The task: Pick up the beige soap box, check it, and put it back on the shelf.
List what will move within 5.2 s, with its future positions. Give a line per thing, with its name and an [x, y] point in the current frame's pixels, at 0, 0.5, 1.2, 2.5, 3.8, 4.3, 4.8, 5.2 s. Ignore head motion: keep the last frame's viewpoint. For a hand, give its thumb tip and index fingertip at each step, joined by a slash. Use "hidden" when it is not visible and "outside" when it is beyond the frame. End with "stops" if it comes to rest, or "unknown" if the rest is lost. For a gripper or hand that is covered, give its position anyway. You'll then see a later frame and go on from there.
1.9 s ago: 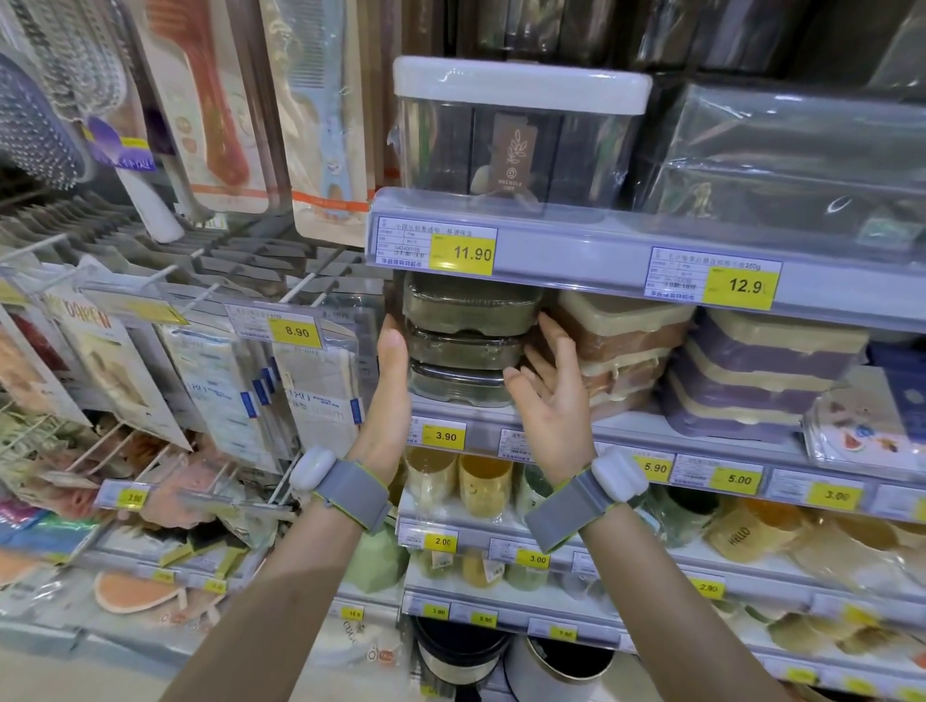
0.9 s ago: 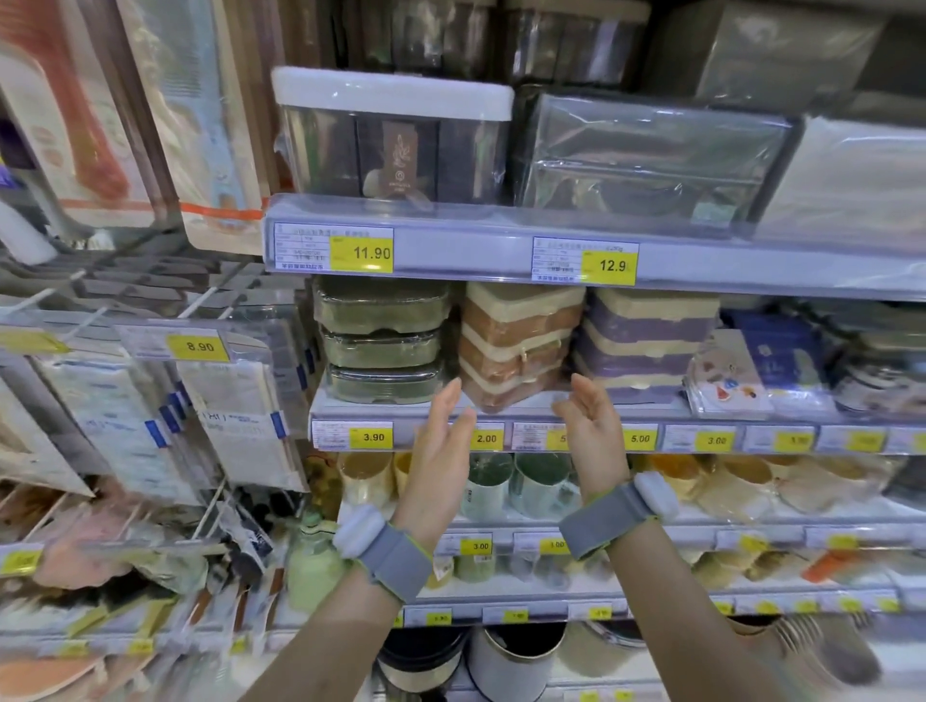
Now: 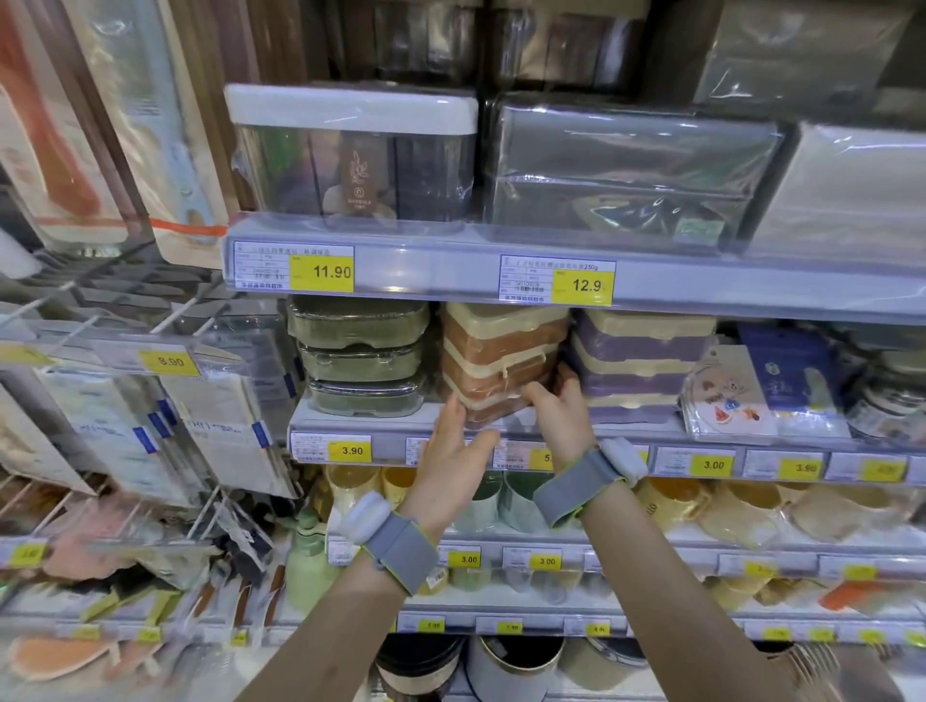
beige soap box with cartoon lid: [505, 329] [503, 325] [513, 328] [514, 333] [457, 470] [457, 494] [470, 503] [475, 495]
left hand: [505, 424]/[460, 382] [466, 407]/[441, 386] [479, 403]/[456, 378] [490, 350]/[463, 302] [403, 459]/[416, 457] [398, 483]/[413, 462] [410, 492]/[418, 462] [415, 485]/[422, 457]
right hand: [517, 381]/[552, 358] [520, 388]/[558, 364] [531, 406]/[556, 382] [559, 376]/[574, 327] [537, 376]/[502, 350] [471, 358]/[469, 316] [458, 332]/[480, 318] [461, 314]/[482, 304]

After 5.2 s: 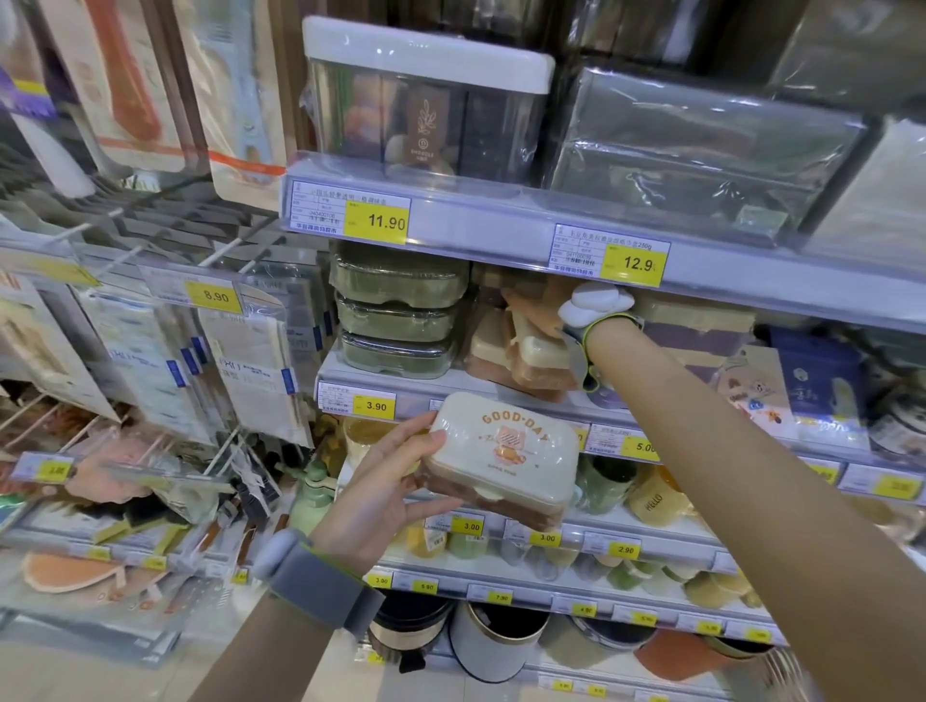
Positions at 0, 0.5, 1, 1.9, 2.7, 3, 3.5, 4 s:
beige soap box with cartoon lid: [502, 456] [566, 466] [566, 451] [532, 397] [528, 394] [543, 356] [553, 312] [557, 303]
beige soap box with cartoon lid: [538, 336] [541, 342] [541, 331] [544, 312] [551, 305] stops
left hand: [444, 440]/[449, 417] [516, 420]/[513, 371] [517, 400]/[493, 347] [486, 350]/[489, 315] [474, 352]/[460, 313] [483, 333]/[481, 318] [500, 281]/[487, 265] [520, 313]/[493, 263]
right hand: [498, 283]/[518, 277] [530, 283]/[547, 270] [545, 293]/[548, 311] [574, 326]/[593, 347] [608, 339]/[605, 340] [625, 355]/[610, 361] [620, 352]/[612, 330] [595, 345]/[606, 315]

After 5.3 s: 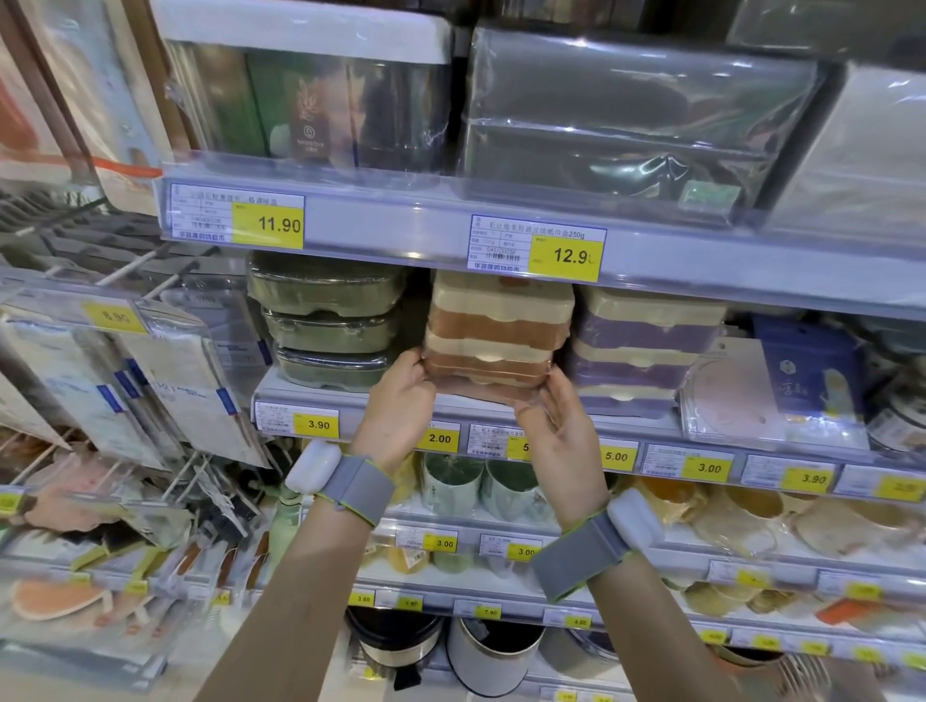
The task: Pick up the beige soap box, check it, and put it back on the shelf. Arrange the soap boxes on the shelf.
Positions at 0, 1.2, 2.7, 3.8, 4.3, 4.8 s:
left hand: [421, 391]/[435, 352] [440, 380]/[423, 336] [585, 420]/[554, 366] [518, 437]/[545, 405] [264, 379]/[264, 347] [264, 349]/[266, 317]
right hand: [520, 403]/[538, 363] [525, 406]/[551, 361] [647, 402]/[660, 377] [594, 444]/[625, 398] [429, 413]/[432, 374] [357, 381]/[399, 330]

